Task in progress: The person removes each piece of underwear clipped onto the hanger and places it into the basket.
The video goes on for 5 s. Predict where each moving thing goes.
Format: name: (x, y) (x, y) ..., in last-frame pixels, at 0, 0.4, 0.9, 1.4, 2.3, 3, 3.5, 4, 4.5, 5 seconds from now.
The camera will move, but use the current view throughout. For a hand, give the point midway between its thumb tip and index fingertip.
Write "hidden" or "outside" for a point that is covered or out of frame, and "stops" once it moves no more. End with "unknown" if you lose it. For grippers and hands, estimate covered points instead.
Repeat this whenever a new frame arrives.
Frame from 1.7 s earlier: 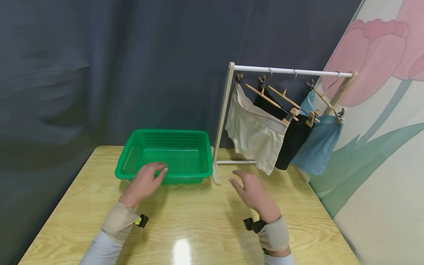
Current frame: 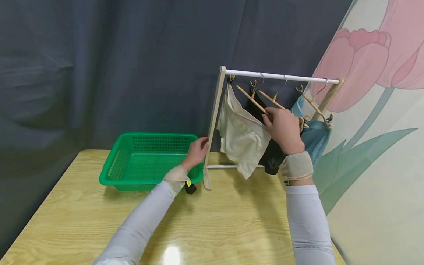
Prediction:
cream underwear: (243, 137) (243, 135) (244, 134) (246, 138) (242, 183) (231, 201) (205, 205) (192, 196) stops
wooden clip hanger: (253, 101) (253, 100) (255, 98) (258, 103) (251, 150) (226, 170) (197, 173) (185, 167) stops
left hand: (214, 140) (214, 140) (214, 140) (214, 140) (201, 138) (194, 142) (192, 170) (185, 169) stops
right hand: (268, 114) (267, 114) (272, 113) (276, 120) (273, 167) (254, 186) (227, 183) (219, 165) (228, 154) (227, 162)

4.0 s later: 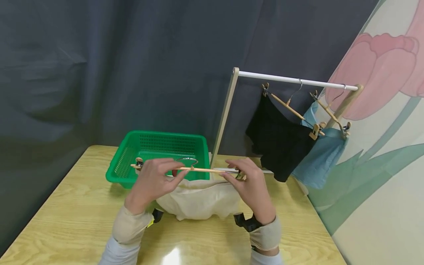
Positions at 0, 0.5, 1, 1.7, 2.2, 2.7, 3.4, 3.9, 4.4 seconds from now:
cream underwear: (199, 200) (197, 198) (199, 197) (200, 197) (194, 202) (182, 222) stops
right hand: (227, 169) (237, 158) (236, 167) (237, 166) (237, 165) (238, 164) (238, 160) (212, 172) (209, 174)

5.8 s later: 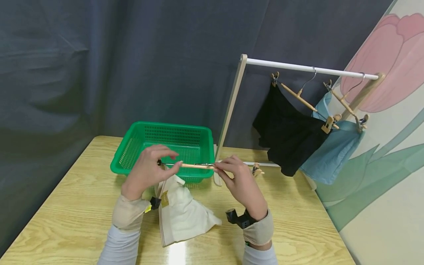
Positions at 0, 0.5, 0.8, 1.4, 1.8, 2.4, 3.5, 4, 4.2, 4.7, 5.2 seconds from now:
wooden clip hanger: (211, 167) (213, 167) (211, 167) (212, 166) (211, 166) (210, 166) (219, 169) (248, 173) (263, 169) (281, 142) (290, 109)
left hand: (184, 161) (182, 161) (181, 161) (177, 162) (176, 162) (173, 164) (191, 149) (208, 141) (214, 139) (228, 130) (230, 128)
right hand: (218, 170) (220, 169) (220, 169) (220, 168) (220, 169) (218, 169) (228, 172) (257, 177) (270, 173) (289, 145) (296, 111)

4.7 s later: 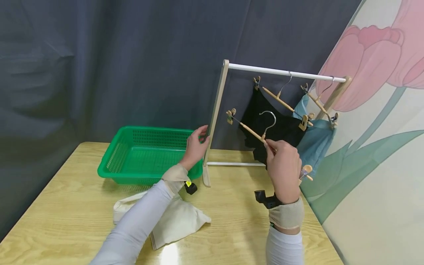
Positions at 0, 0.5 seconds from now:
wooden clip hanger: (263, 140) (269, 110)
right hand: (270, 142) (275, 111)

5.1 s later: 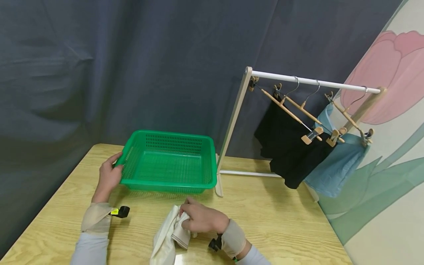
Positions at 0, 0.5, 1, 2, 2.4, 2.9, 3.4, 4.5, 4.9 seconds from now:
cream underwear: (170, 232) (176, 233) (181, 232) (184, 157) (186, 147) (190, 154) (187, 167) (185, 166) (188, 171)
right hand: (187, 220) (187, 224) (193, 220) (203, 154) (199, 139) (199, 147) (193, 162) (198, 172) (201, 167)

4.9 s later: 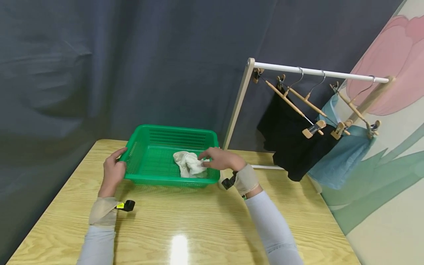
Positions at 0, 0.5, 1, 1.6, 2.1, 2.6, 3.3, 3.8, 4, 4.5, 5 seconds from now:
black underwear: (292, 140) (292, 140) (292, 140) (292, 140) (291, 136) (291, 137) (297, 148) (285, 170) (276, 181) (268, 204) (271, 219)
wooden clip hanger: (307, 102) (307, 102) (307, 102) (307, 102) (306, 102) (307, 100) (312, 115) (295, 139) (283, 149) (261, 178) (258, 190)
left hand: (128, 154) (139, 153) (196, 152) (224, 140) (231, 138) (232, 139) (232, 139) (232, 139) (232, 139) (229, 148) (238, 176)
right hand: (204, 162) (239, 174) (324, 142) (336, 113) (328, 118) (329, 116) (334, 134) (319, 160) (309, 169) (292, 194) (295, 208)

